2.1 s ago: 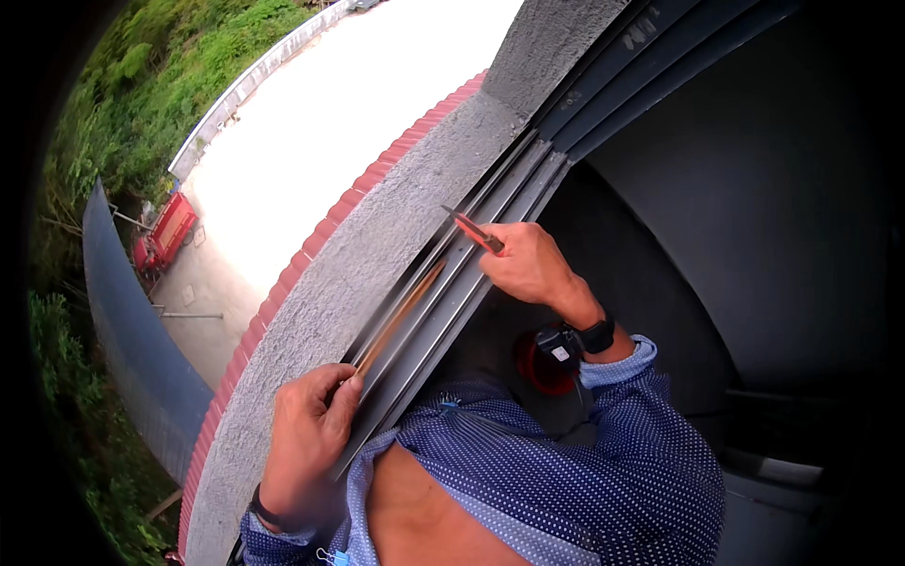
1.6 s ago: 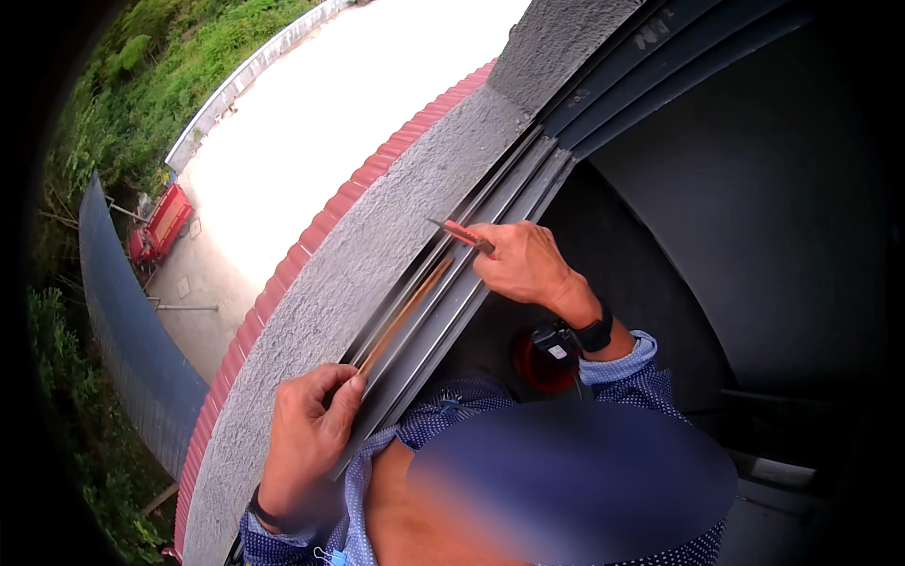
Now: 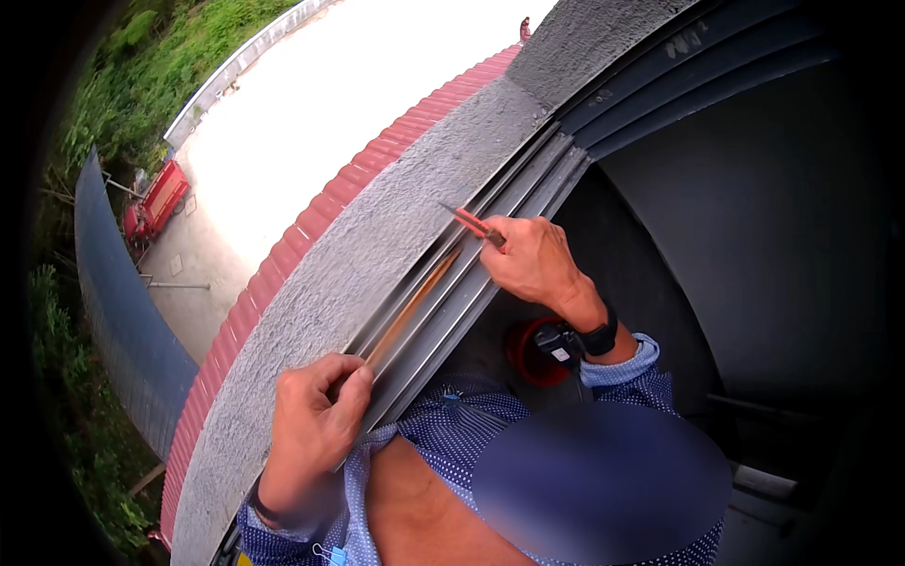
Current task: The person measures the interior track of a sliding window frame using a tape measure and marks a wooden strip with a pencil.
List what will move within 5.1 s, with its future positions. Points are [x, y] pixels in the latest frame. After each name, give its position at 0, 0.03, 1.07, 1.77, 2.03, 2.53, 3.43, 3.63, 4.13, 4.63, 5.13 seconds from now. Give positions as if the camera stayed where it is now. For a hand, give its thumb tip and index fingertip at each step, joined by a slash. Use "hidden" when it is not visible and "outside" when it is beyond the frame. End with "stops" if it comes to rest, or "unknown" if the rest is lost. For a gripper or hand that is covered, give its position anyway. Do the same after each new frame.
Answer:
thin wooden strip: [403, 316] [403, 315] [403, 315] [410, 310] [409, 311] [408, 298] [368, 304] [349, 350] [366, 339] [383, 311] [377, 314]
red pencil and screwdriver bunch: [479, 228] [479, 228] [480, 227] [480, 236] [478, 237] [489, 239] [539, 195] [545, 196] [544, 198] [536, 202] [524, 211]
left hand: [365, 373]/[363, 377] [364, 375]/[362, 379] [367, 368]/[367, 373] [373, 363]/[373, 367] [373, 361]/[375, 365] [365, 339]/[380, 354] [316, 363]/[325, 373] [308, 409]/[311, 415] [334, 388]/[335, 388] [355, 350]/[356, 353] [344, 357]/[344, 363]
right hand: [492, 242]/[493, 240] [492, 241]/[493, 240] [490, 245]/[481, 233] [490, 253]/[472, 228] [490, 254]/[471, 229] [496, 252]/[480, 220] [518, 188]/[515, 193] [517, 190]/[516, 197] [516, 190]/[514, 195] [506, 194]/[510, 203] [496, 204]/[501, 213]

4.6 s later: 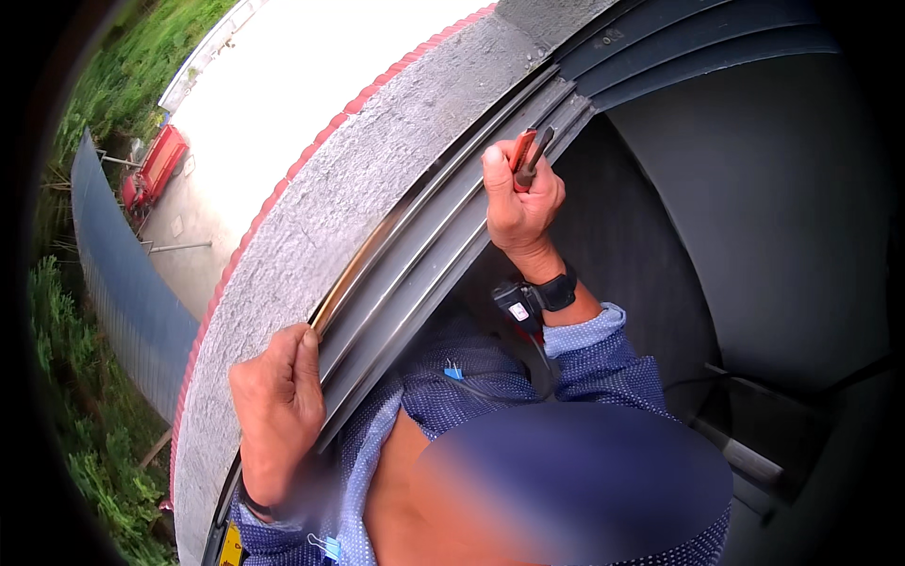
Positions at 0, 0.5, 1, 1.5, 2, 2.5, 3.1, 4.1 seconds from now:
thin wooden strip: [339, 290] [333, 294] [363, 264] [405, 213] [413, 202] [424, 191] [454, 167] [495, 123]
red pencil and screwdriver bunch: [526, 158] [511, 169] [541, 155] [523, 168] [514, 167] [516, 172] stops
left hand: [309, 337]/[311, 339] [296, 347]/[298, 351] [315, 313]/[318, 327] [368, 255]/[368, 270] [385, 235]/[382, 257] [397, 223]/[395, 238] [427, 209]/[427, 209] [459, 175]/[458, 171]

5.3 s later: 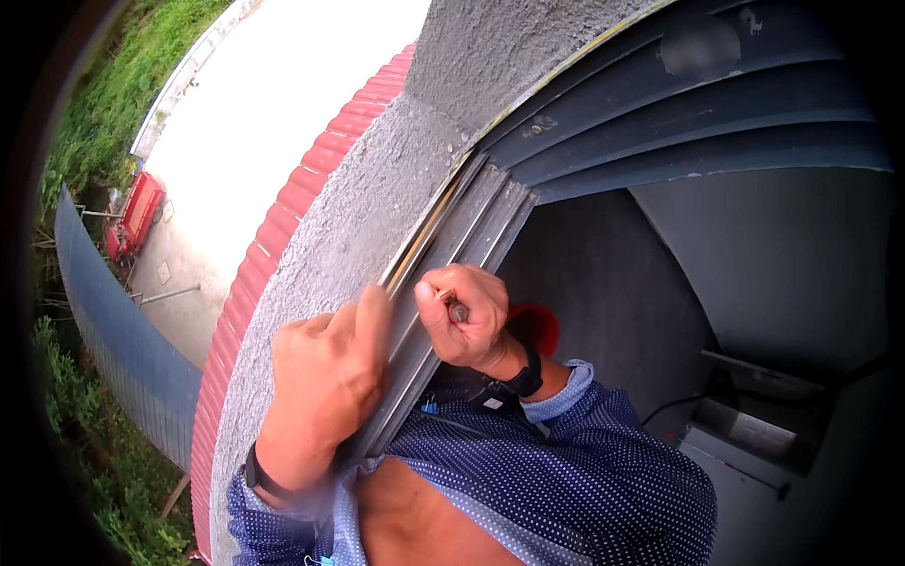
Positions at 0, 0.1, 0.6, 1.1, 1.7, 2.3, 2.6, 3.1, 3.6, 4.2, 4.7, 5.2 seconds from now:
thin wooden strip: [410, 256] [403, 266] [416, 238] [428, 233] [425, 235] [435, 226] [437, 215] [415, 262] [385, 262] [420, 223] [385, 233] [343, 302]
red pencil and screwdriver bunch: [454, 306] [455, 307] [455, 307] [454, 307] [454, 308] [455, 311] [461, 314] [467, 309] stops
left hand: [370, 338]/[372, 313] [360, 348]/[364, 316] [379, 313]/[384, 265] [392, 321]/[404, 271] [389, 307]/[398, 270] [425, 281]/[426, 250] [440, 250]/[442, 221] [424, 293]/[420, 272] [379, 267]/[383, 257] [418, 225]/[427, 217] [375, 222]/[393, 214] [321, 301]/[338, 297]

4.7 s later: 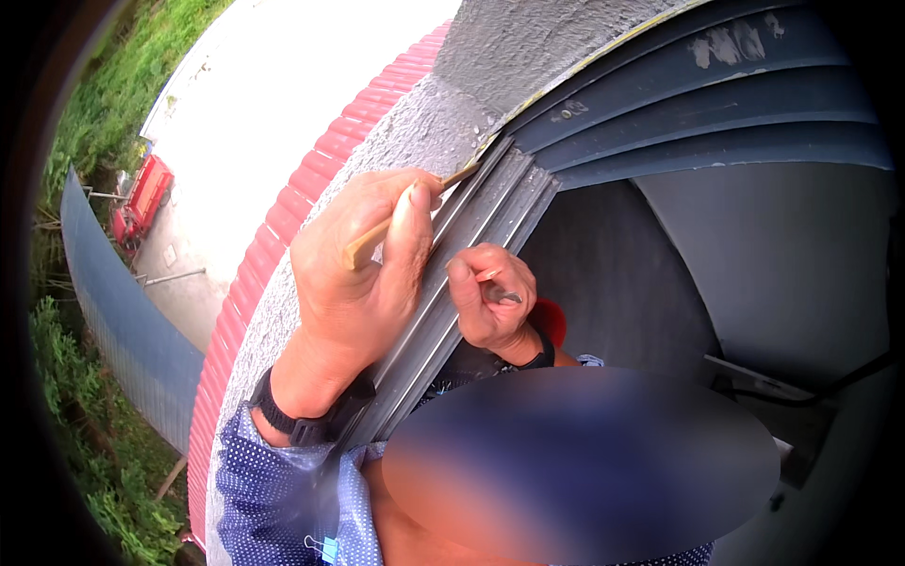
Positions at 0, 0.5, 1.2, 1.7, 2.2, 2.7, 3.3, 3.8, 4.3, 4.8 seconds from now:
thin wooden strip: [417, 204] [372, 269] [396, 335] [407, 330] [461, 218] [475, 213] [475, 210] stops
red pencil and screwdriver bunch: [493, 287] [493, 285] [470, 283] [430, 273] [442, 275] [464, 276] [471, 274] [477, 278] stops
left hand: [409, 191]/[425, 186] [349, 266]/[367, 263] [385, 380]/[385, 357] [384, 370]/[407, 341] [414, 311]/[434, 282] [429, 297]/[448, 272] [430, 282]/[449, 264] [431, 276]/[454, 252] [427, 285]/[453, 256] [433, 286]/[456, 257]
right hand: [450, 263]/[460, 266] [451, 263]/[460, 265] [444, 262]/[451, 263] [430, 268]/[429, 261] [435, 269]/[443, 258] [440, 281]/[454, 254] [445, 272]/[459, 250] [447, 269]/[461, 246] [446, 270]/[461, 251] [460, 259]/[470, 254]

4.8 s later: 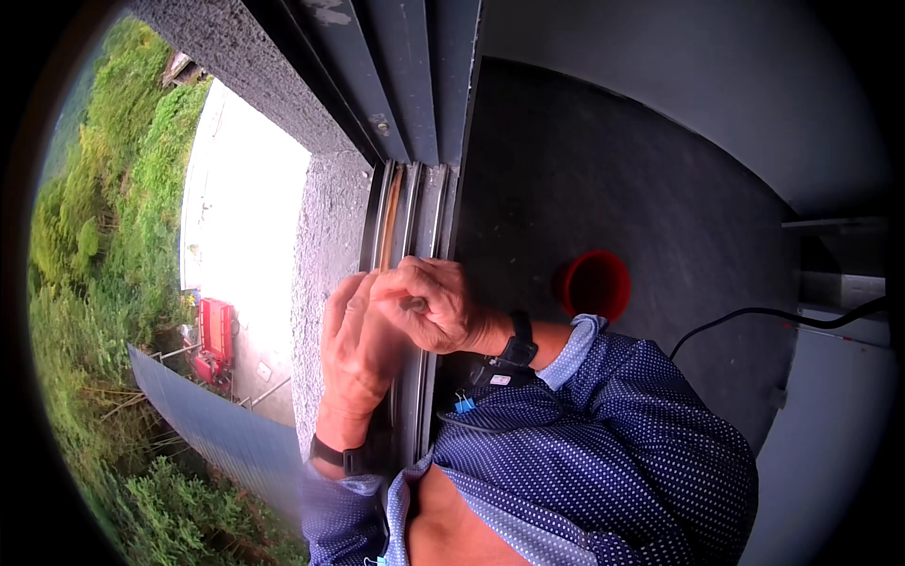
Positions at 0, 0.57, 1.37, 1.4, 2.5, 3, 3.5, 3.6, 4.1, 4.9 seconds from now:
thin wooden strip: [387, 241] [389, 239] [312, 295] [300, 300] [329, 346] [323, 354] [335, 347] [355, 347] [389, 253] [275, 294]
red pencil and screwdriver bunch: [407, 301] [410, 302] [416, 297] [413, 298] [369, 187] [364, 163] [378, 224] [436, 216] [443, 236] [434, 242]
left hand: [395, 317]/[391, 290] [389, 314]/[389, 288] [321, 359]/[312, 329] [312, 359]/[300, 329] [345, 400]/[327, 375] [334, 397]/[324, 375] [349, 400]/[335, 381] [366, 396]/[354, 376] [400, 313]/[395, 284] [297, 344]/[281, 321]
right hand: [383, 295]/[382, 289] [380, 309]/[379, 290] [379, 305]/[383, 290] [379, 305]/[384, 290] [390, 201]/[393, 185] [333, 181]/[350, 162] [345, 229]/[369, 228] [392, 217]/[415, 222] [407, 227]/[420, 231] [395, 244]/[411, 234]

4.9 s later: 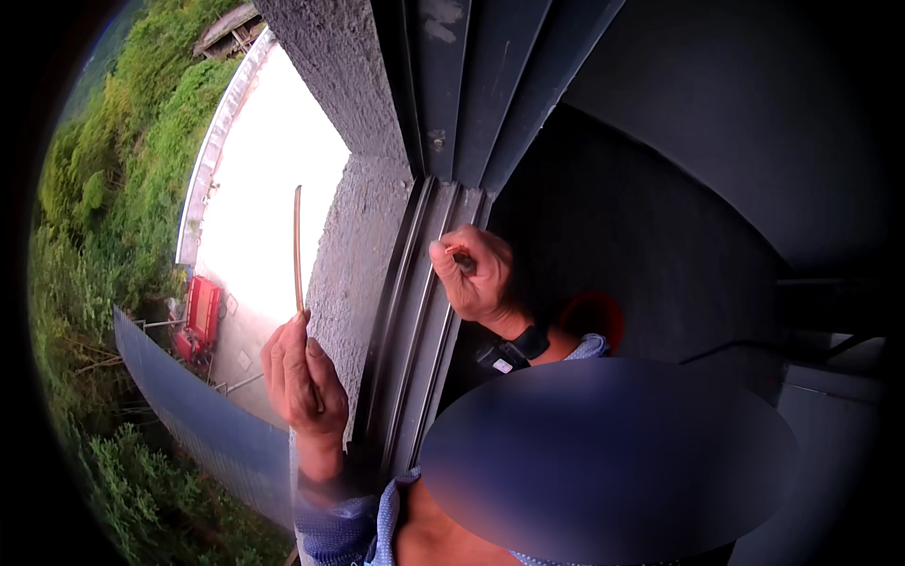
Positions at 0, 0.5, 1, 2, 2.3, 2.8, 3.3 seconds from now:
thin wooden strip: [298, 283] [294, 318] [413, 377] outside outside outside outside
red pencil and screwdriver bunch: [461, 259] [465, 257] [490, 209] [383, 419] [382, 415] [383, 428] [343, 458]
left hand: [312, 337]/[300, 311] [294, 353]/[288, 331] [429, 416]/[412, 396] outside outside outside outside
right hand: [425, 255]/[440, 248] [430, 249]/[443, 246] [457, 209]/[463, 215] [367, 427]/[371, 424] [366, 423]/[372, 416] [367, 431]/[374, 428] [361, 449]/[363, 447]

